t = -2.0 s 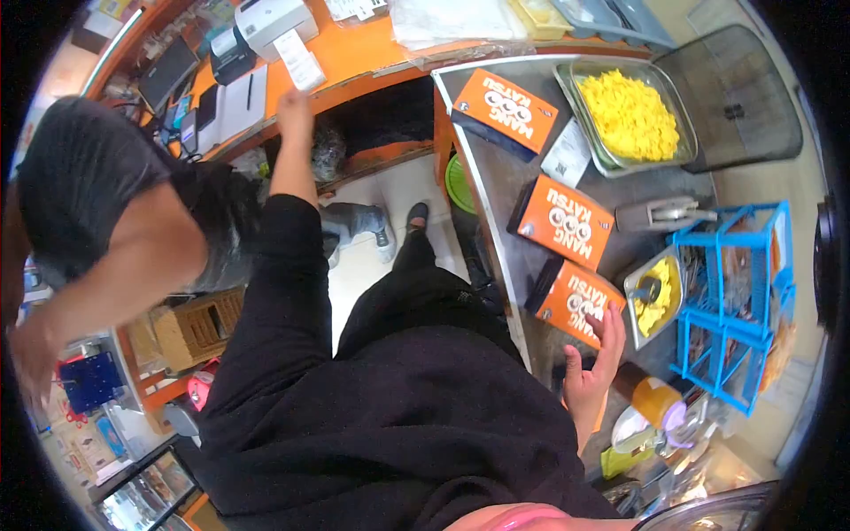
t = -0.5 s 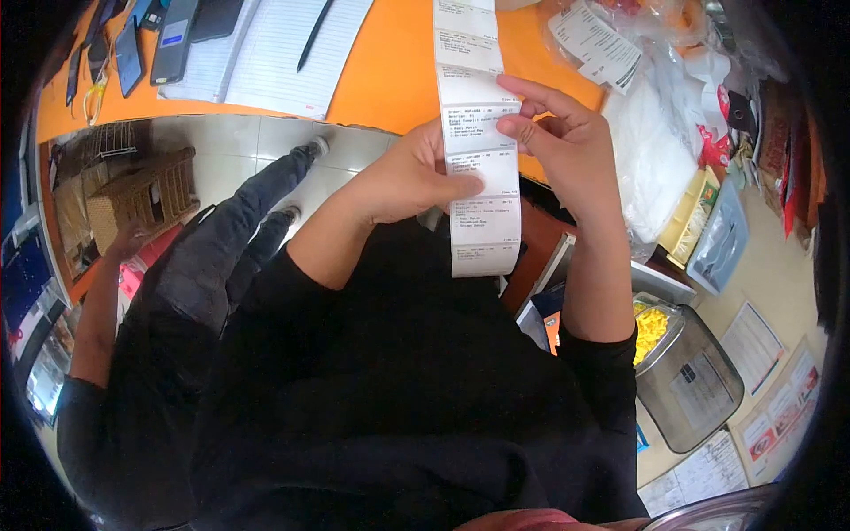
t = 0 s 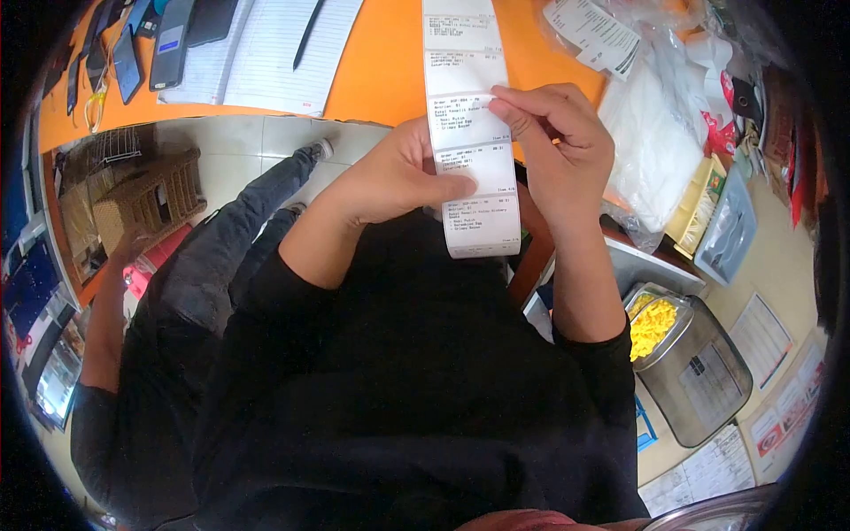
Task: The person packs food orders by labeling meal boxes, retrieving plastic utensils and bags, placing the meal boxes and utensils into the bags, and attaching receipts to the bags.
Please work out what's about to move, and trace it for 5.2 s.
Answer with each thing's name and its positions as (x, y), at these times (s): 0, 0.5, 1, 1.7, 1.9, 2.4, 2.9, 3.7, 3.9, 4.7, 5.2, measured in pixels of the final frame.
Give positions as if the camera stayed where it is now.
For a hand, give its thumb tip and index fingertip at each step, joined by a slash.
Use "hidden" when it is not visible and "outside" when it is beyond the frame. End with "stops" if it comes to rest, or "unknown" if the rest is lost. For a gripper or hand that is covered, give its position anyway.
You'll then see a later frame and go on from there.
strip of printed labels: (470, 133) (478, 137) (476, 142) (486, 96) (478, 146) (480, 186) (477, 162) (469, 68) (460, 65) (454, 51) (456, 54)
white order label: (469, 121) (527, 112) (540, 127) (371, 227) (583, 264) (665, 327) (610, 337) (442, 233) (417, 203) outside outside
white order label: (482, 250) hidden hidden (385, 308) (362, 237) (345, 295) (380, 289) (408, 297) (397, 298) (370, 112) (375, 107)
white order label: (479, 219) (488, 216) (480, 222) (483, 274) (483, 288) (484, 325) (484, 304) (427, 308) (405, 294) (378, 52) (384, 44)
white order label: (460, 31) (461, 39) (463, 50) (467, 72) (468, 80) (472, 108) (468, 122) (459, 90) (458, 84) (459, 40) (457, 32)
left hand: (475, 183)/(492, 142) (483, 169)/(501, 147) (484, 157)/(496, 142) (494, 195)/(508, 183) (479, 177)/(500, 161) (503, 248)/(519, 216) (497, 247)/(509, 223) (484, 247)/(497, 209) (470, 245)/(476, 207) (467, 52)/(474, 31) (476, 58)/(475, 22)
right hand: (499, 113)/(499, 97) (516, 206)/(564, 137) (510, 208)/(570, 139) (417, 281)/(437, 228) (474, 268)/(612, 271) (518, 327)/(660, 320) (508, 306)/(564, 313) (435, 303)/(498, 211) (425, 256)/(472, 182) (495, 57)/(580, 12) (489, 27)/outside

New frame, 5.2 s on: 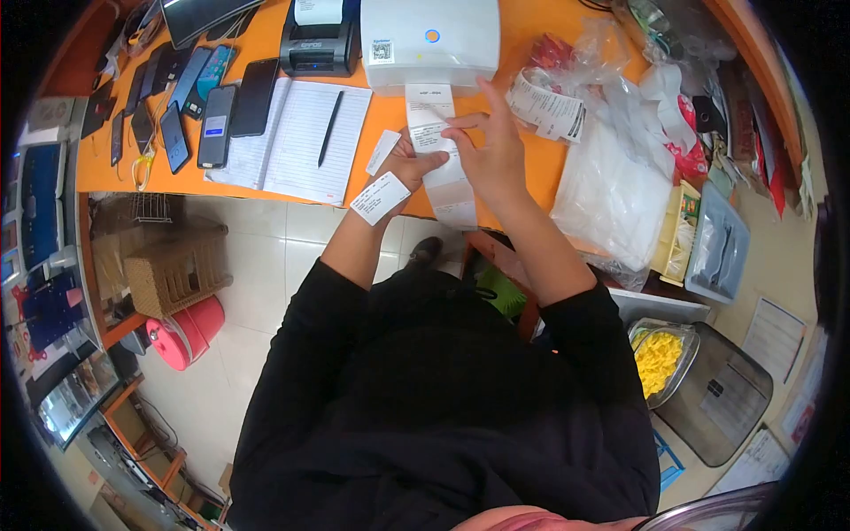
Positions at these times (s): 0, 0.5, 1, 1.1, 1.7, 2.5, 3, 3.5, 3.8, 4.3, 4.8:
strip of printed labels: (440, 149) (430, 173) stops
white order label: (473, 72) (557, 147) (611, 438) (606, 428) (586, 432) (564, 437) (559, 431) (563, 429) stops
white order label: (380, 198) (372, 245) (576, 372) (587, 372) (583, 362) (543, 446) (541, 443) (548, 480) (530, 480) (500, 479) (505, 499)
white order label: (382, 151) (363, 182) hidden hidden hidden hidden hidden hidden (554, 487) (525, 495) (516, 469)
white order label: (430, 138) (510, 209) (607, 411) (598, 401) (606, 368) (596, 363) stops
orange Mang Katsu meal box: hidden hidden (515, 459) (515, 459) (515, 459) (515, 459) (515, 459) (515, 459) (518, 464) (509, 464) (499, 467)
left hand: (446, 155)/(444, 127) (430, 181)/(386, 129) (586, 365)/(604, 356) (591, 369)/(608, 359) (563, 374)/(604, 339) (519, 445)/(567, 426) (524, 437)/(566, 426) (535, 477)/(576, 464) (505, 481)/(544, 463) (499, 465)/(533, 475) (492, 462)/(527, 476)
right hand: (451, 131)/(478, 83) (539, 197)/(570, 161) (621, 409)/(620, 404) (609, 400)/(612, 395) (598, 380)/(613, 365) (567, 440)/(579, 425) (558, 436)/(580, 430) (551, 480)/(552, 476) (555, 505)/(555, 505) (527, 511)/(531, 510) (524, 482)/(531, 485)

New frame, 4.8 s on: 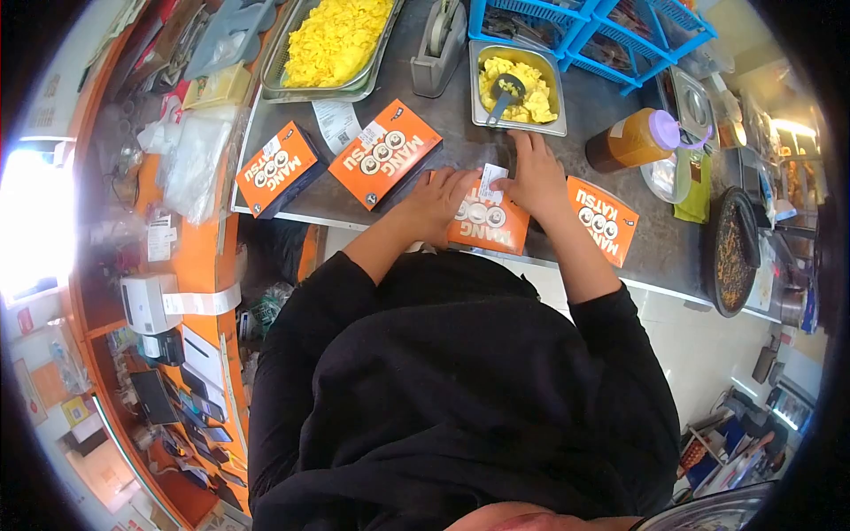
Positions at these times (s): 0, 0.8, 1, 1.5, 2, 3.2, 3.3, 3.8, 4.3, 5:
white order label: (448, 233) (510, 218) (597, 221) (620, 201) hidden (602, 184) (602, 184) hidden hidden hidden
orange Mang Katsu meal box: (489, 214) (474, 202) stops
steel pan lid: (693, 106) (693, 106) (693, 106) (693, 106) (693, 106) (738, 107) (764, 103) (521, 77) stops
left hand: (445, 237)/(475, 171) (551, 190)/(553, 160) (576, 193)/(577, 164) (577, 245)/(601, 185) (574, 240)/(596, 185) (319, 181)/(320, 164) (323, 183)/(326, 166) (245, 210)/(247, 199) (202, 181)/(194, 174) (175, 174)/(178, 174)
right hand: (498, 171)/(511, 154) (523, 213)/(526, 208) (595, 229)/(600, 226) (614, 206)/(623, 186) (612, 191)/(617, 190) (737, 108)/(747, 100) (765, 113)/(774, 105) (518, 83)/(524, 65) (295, 55)/(303, 52) (206, 156)/(205, 155)

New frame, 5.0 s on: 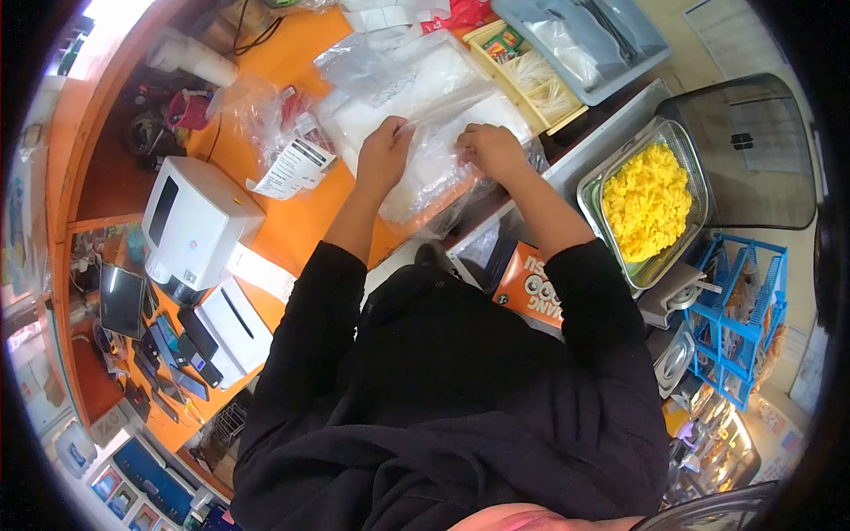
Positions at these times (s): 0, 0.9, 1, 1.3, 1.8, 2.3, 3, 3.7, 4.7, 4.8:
clear plastic carrier bag: (432, 159) (443, 155) (447, 154) (461, 180) (589, 200) (531, 178) (535, 221) (500, 248) (490, 228) (481, 229)
left hand: (411, 129)/(408, 127) (430, 139)/(425, 128) (433, 144)/(432, 130) (428, 151)/(437, 134) (527, 193)/(536, 156) (413, 178)/(409, 146) (469, 214)/(475, 198) (501, 264)/(499, 256) (388, 202)/(387, 197) (376, 202)/(378, 201)
right hand: (464, 153)/(461, 148) (458, 143)/(451, 143) (460, 141)/(450, 140) (498, 138)/(486, 130) (615, 108)/(613, 111) (659, 107)/(646, 112) (537, 247)/(535, 238) (492, 287)/(502, 282) (589, 221)/(596, 232) (586, 221)/(592, 236)

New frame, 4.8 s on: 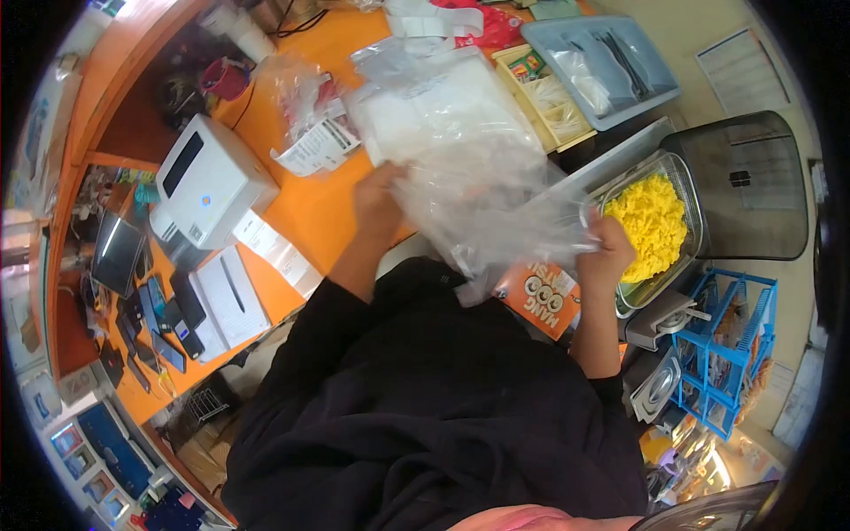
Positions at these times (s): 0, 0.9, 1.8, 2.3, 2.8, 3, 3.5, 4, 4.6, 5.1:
clear plastic carrier bag: (491, 219) (456, 181) (442, 178) (423, 193) (432, 177) (431, 183) (430, 181) (425, 174) (424, 174) (441, 141)
bundle of small plastic bags: (583, 80) (583, 80) (583, 80) (583, 80) (583, 80) (583, 80) (578, 80) (614, 48) (607, 70) (565, 46)
wrapped black plastic utensils: hidden hidden hidden (586, 43) (621, 42) (567, 61) (599, 45) (632, 30) (621, 36) (600, 12)
left hand: (395, 186)/(398, 184) (407, 120)/(417, 126) (421, 166)/(414, 149) (427, 179)/(417, 167) (431, 173)/(422, 161) (430, 175)/(422, 161) (438, 169)/(428, 156) (439, 171)/(425, 150) (442, 173)/(418, 141) (461, 134)/(414, 75)
right hand: (588, 222)/(593, 236) (589, 81)/(600, 89) (631, 69)/(635, 71) (590, 61)/(589, 64) (612, 53)/(622, 57) (575, 78)/(592, 67) (577, 57)/(567, 87) (619, 46)/(626, 48) (622, 69)/(619, 71) (578, 48)/(567, 46)

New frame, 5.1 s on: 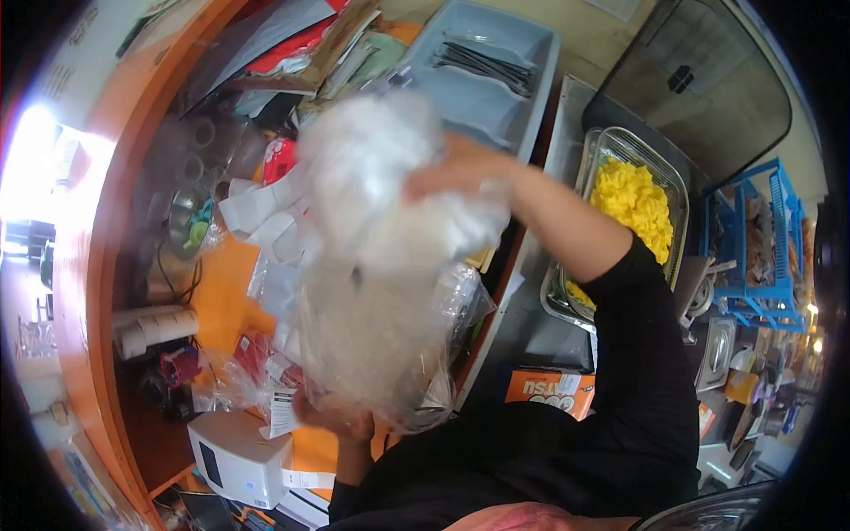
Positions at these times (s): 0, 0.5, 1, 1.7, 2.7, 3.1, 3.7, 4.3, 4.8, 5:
clear plastic carrier bag: (372, 339) (384, 334) (384, 334) (384, 334) (386, 379) (395, 357) (382, 367) stops
bundle of small plastic bags: (392, 186) (402, 130) (452, 149) (452, 149) (452, 149) (452, 149) (452, 149) hidden hidden hidden
black plastic utensils: hidden (282, 410) (275, 383) (342, 365) (444, 372) (444, 372) hidden hidden hidden hidden
wrapped black plastic utensils: (394, 82) (422, 37) (470, 49) (515, 36) (378, 347) (470, 378) (357, 376) (371, 374) stops
left hand: (369, 399)/(288, 395) (302, 374)/(308, 358) (268, 379)/(294, 357) (343, 341)/(359, 339) (407, 395)/(372, 363) (359, 400)/(354, 392) (368, 489)/(322, 487) outside outside outside
right hand: (402, 195)/(397, 173) (420, 140)/(423, 115) (462, 73)/(472, 72) (503, 34)/(500, 42) (367, 388)/(356, 350) (407, 403)/(401, 388) (390, 377)/(345, 362) unknown

